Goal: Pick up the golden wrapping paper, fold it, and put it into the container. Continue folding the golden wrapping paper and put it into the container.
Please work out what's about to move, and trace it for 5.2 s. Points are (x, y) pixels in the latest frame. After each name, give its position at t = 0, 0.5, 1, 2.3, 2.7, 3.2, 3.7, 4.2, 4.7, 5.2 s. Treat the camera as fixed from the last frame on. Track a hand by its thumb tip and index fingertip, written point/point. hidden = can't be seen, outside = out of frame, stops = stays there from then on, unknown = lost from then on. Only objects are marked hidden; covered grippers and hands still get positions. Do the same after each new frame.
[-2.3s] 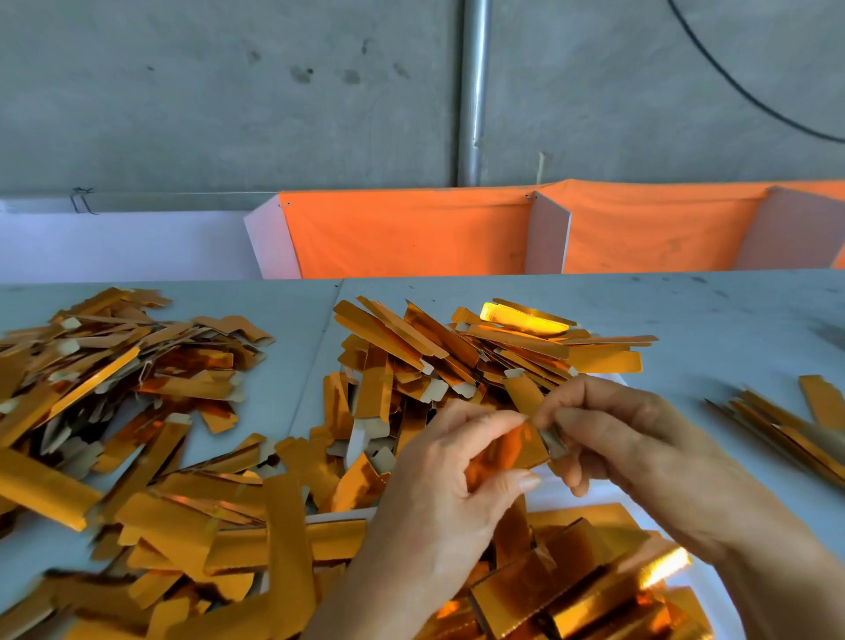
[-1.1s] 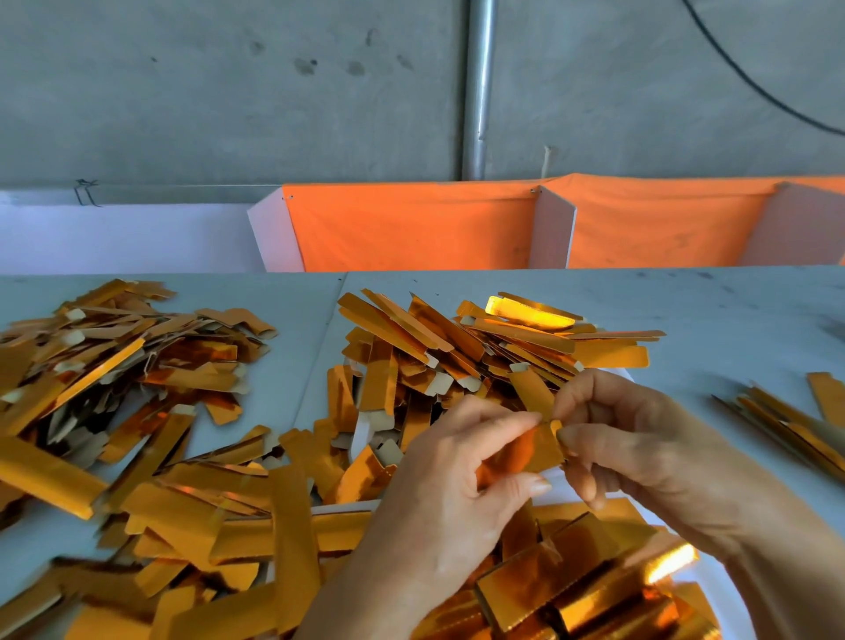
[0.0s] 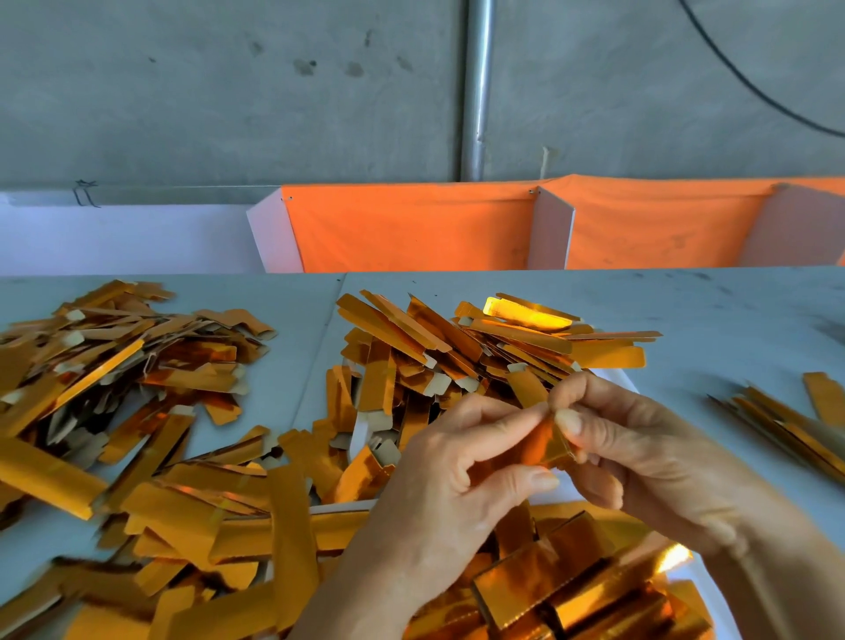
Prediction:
golden paper sleeve: (526, 449) (513, 488) (506, 545) stops
golden paper sleeve: (528, 388) (528, 388) (528, 388) (521, 433) (514, 423) (519, 435) (523, 456) (523, 446) (526, 437) (506, 435)
left hand: (565, 475)/(569, 399) (572, 486)/(527, 373) (397, 409)/(381, 377) (562, 453)/(524, 351) (538, 460)/(516, 384) (552, 454)/(530, 351) (524, 535)/(513, 452) (543, 500)/(524, 414) (534, 449)/(531, 365) (522, 448)/(522, 403)
right hand: (574, 435)/(558, 429) (532, 476)/(530, 461) (533, 442)/(537, 455) (564, 392)/(547, 394) (549, 415)/(532, 391) (549, 432)/(528, 433) (534, 460)/(527, 472) (544, 441)/(543, 457) (541, 423)/(531, 431) (560, 404)/(528, 428)

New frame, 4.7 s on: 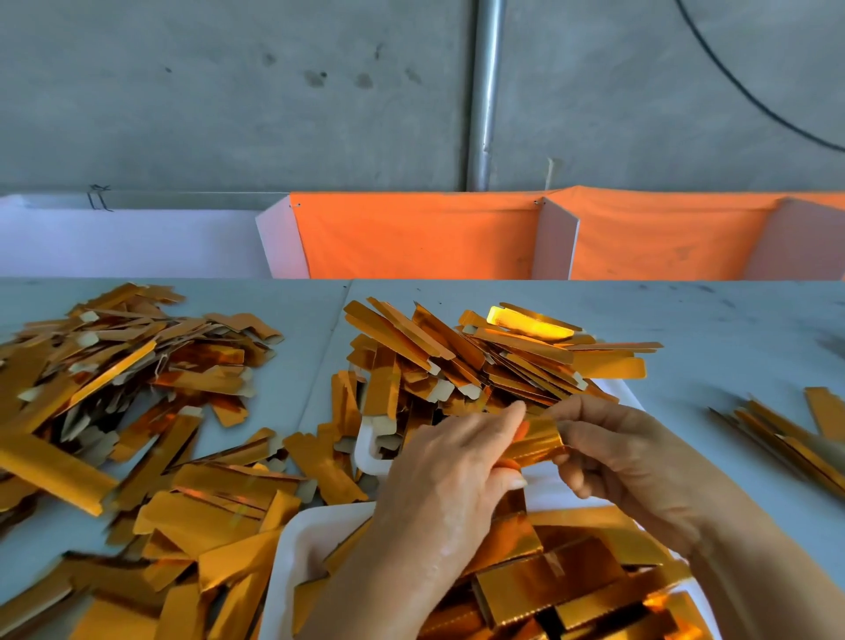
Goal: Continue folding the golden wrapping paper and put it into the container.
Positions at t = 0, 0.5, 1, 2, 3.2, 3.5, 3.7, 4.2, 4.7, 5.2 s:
golden paper sleeve: (527, 443) (508, 441) (511, 445) (504, 443) (509, 447) (507, 448) (510, 448) (504, 450) (504, 453) (517, 444)
left hand: (534, 455)/(532, 373) (523, 454)/(523, 410) (535, 464)/(526, 417) (528, 461)/(521, 416) (529, 468)/(526, 426) (525, 465)/(526, 421) (519, 462)/(532, 424) (522, 468)/(533, 428) (532, 470)/(540, 436) (531, 464)/(553, 386)
right hand: (541, 430)/(532, 438) (561, 412)/(529, 435) (549, 420)/(552, 437) (555, 443)/(555, 437) (547, 444)/(547, 433) (537, 450)/(541, 430) (536, 438)/(537, 429) (561, 436)/(528, 420) (561, 444)/(538, 431) (562, 427)/(494, 437)

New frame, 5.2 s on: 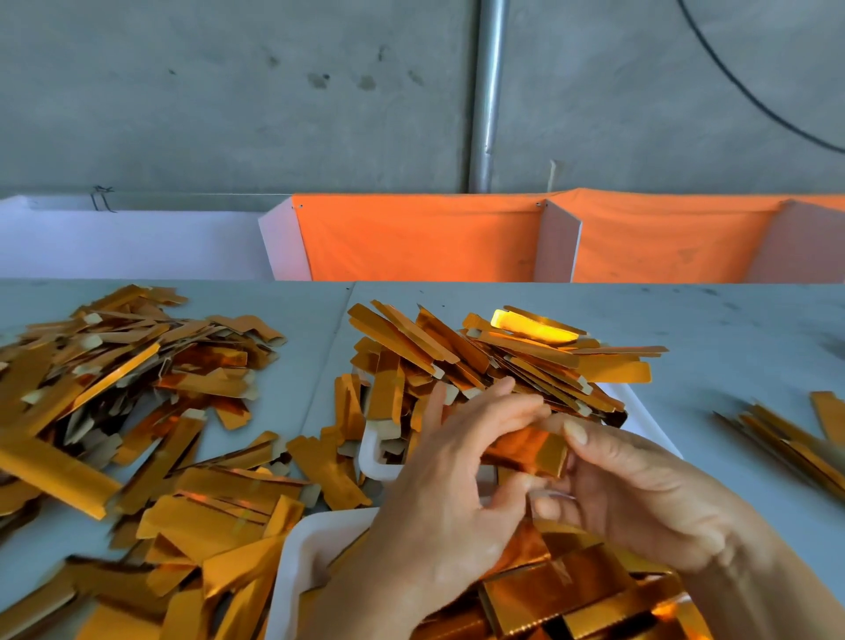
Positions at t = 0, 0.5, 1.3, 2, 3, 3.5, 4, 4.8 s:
golden paper sleeve: (523, 451) (471, 387) (533, 445) (535, 437) (494, 451) (506, 462) stops
left hand: (537, 472)/(560, 393) (510, 430)/(438, 333) (569, 469)/(545, 376) (547, 447)/(564, 401) (534, 471)/(519, 425) (542, 484)/(540, 430) (547, 494)/(551, 436) (542, 490)/(539, 435)
right hand: (570, 435)/(499, 444) (488, 467)/(498, 444) (561, 414)/(563, 399) (545, 460)/(529, 455) (549, 443)/(537, 426) (581, 449)/(547, 446) (560, 450)/(546, 454) (533, 449)/(543, 453)

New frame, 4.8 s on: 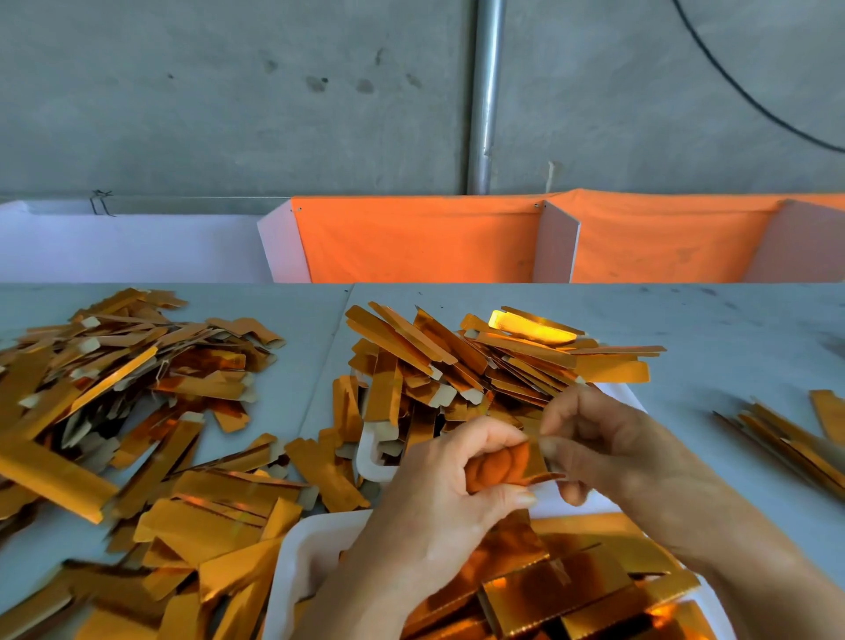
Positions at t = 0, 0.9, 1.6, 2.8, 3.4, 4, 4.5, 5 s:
golden paper sleeve: (503, 466) (499, 458) (504, 467) (503, 463) (520, 507) (510, 554) stops
golden paper sleeve: hidden hidden hidden hidden (559, 464) (554, 461) (472, 402) (484, 417)
left hand: (540, 490)/(536, 435) (533, 480)/(528, 426) (532, 484)/(533, 429) (540, 484)/(531, 440) (573, 537)/(555, 477) (540, 483)/(541, 474) (481, 407)/(489, 386) (499, 407)/(503, 376)
right hand: (530, 449)/(540, 453) (549, 452)/(527, 443) (535, 470)/(533, 453) (535, 438)/(531, 435) (583, 410)/(589, 429) (578, 439)/(584, 443) (501, 453)/(488, 385) (505, 448)/(501, 444)

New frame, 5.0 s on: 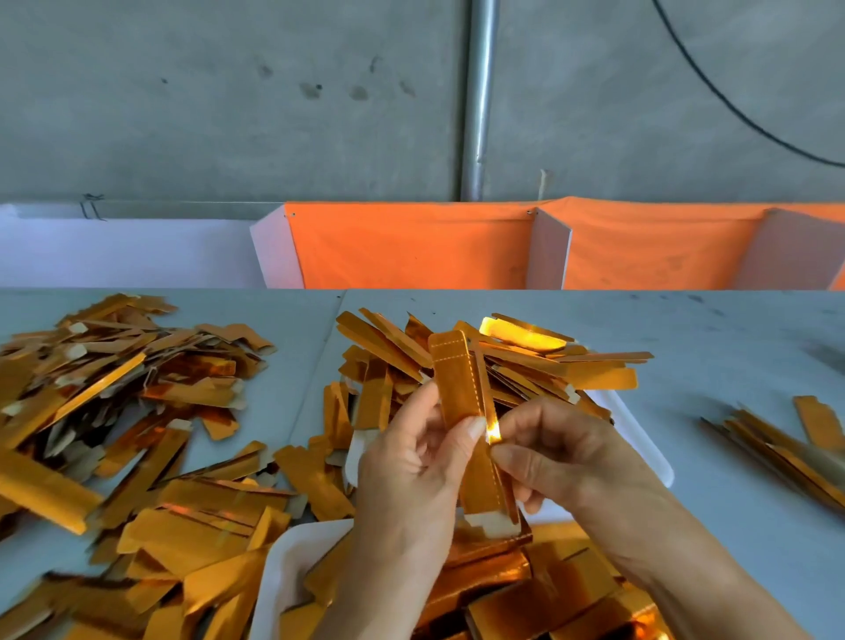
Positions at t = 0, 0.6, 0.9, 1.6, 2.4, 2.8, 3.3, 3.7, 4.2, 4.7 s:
golden paper sleeve: (470, 425) (506, 437) (522, 458) (526, 443) (513, 443) (517, 444) (518, 461) (535, 448) (523, 441) (523, 445)
left hand: (485, 415)/(490, 384) (520, 465)/(527, 391) (543, 470)/(547, 394) (505, 498)/(510, 448) (530, 480)/(496, 370) (539, 493)/(523, 378) (537, 503)/(533, 418) (539, 487)/(527, 435) (502, 463)/(527, 402) (507, 462)/(530, 404)
right hand: (492, 456)/(488, 452) (517, 424)/(506, 424) (557, 389)/(544, 430) (536, 405)/(509, 415) (540, 448)/(537, 433) (566, 433)/(543, 425) (522, 467)/(519, 461) (555, 441)/(528, 435) (544, 432)/(520, 432) (546, 425)/(529, 436)

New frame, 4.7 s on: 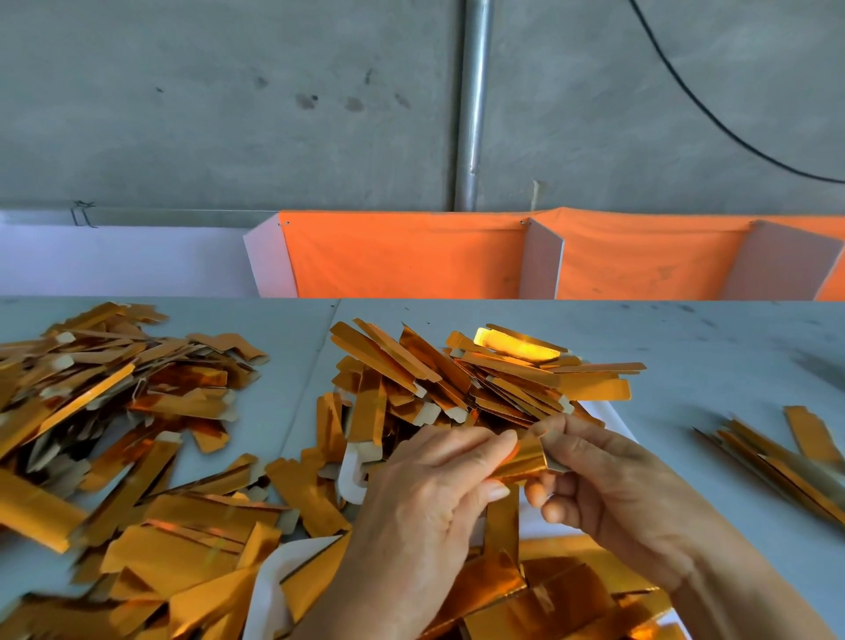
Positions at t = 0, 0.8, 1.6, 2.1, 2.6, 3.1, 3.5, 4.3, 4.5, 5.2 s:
left hand: (502, 476)/(525, 418) (500, 480)/(527, 426) (507, 492)/(528, 430) (501, 477)/(518, 422) (503, 481)/(527, 422) (506, 489)/(526, 422) (501, 485)/(529, 428) (493, 501)/(529, 449) (502, 491)/(537, 442) (504, 493)/(541, 446)
right hand: (542, 438)/(524, 449) (555, 449)/(537, 452) (525, 453)/(535, 464) (567, 476)/(541, 463) (562, 446)/(540, 452) (562, 481)/(539, 448) (546, 477)/(538, 451) (541, 465)/(532, 455) (541, 449)/(532, 444) (553, 457)/(531, 449)

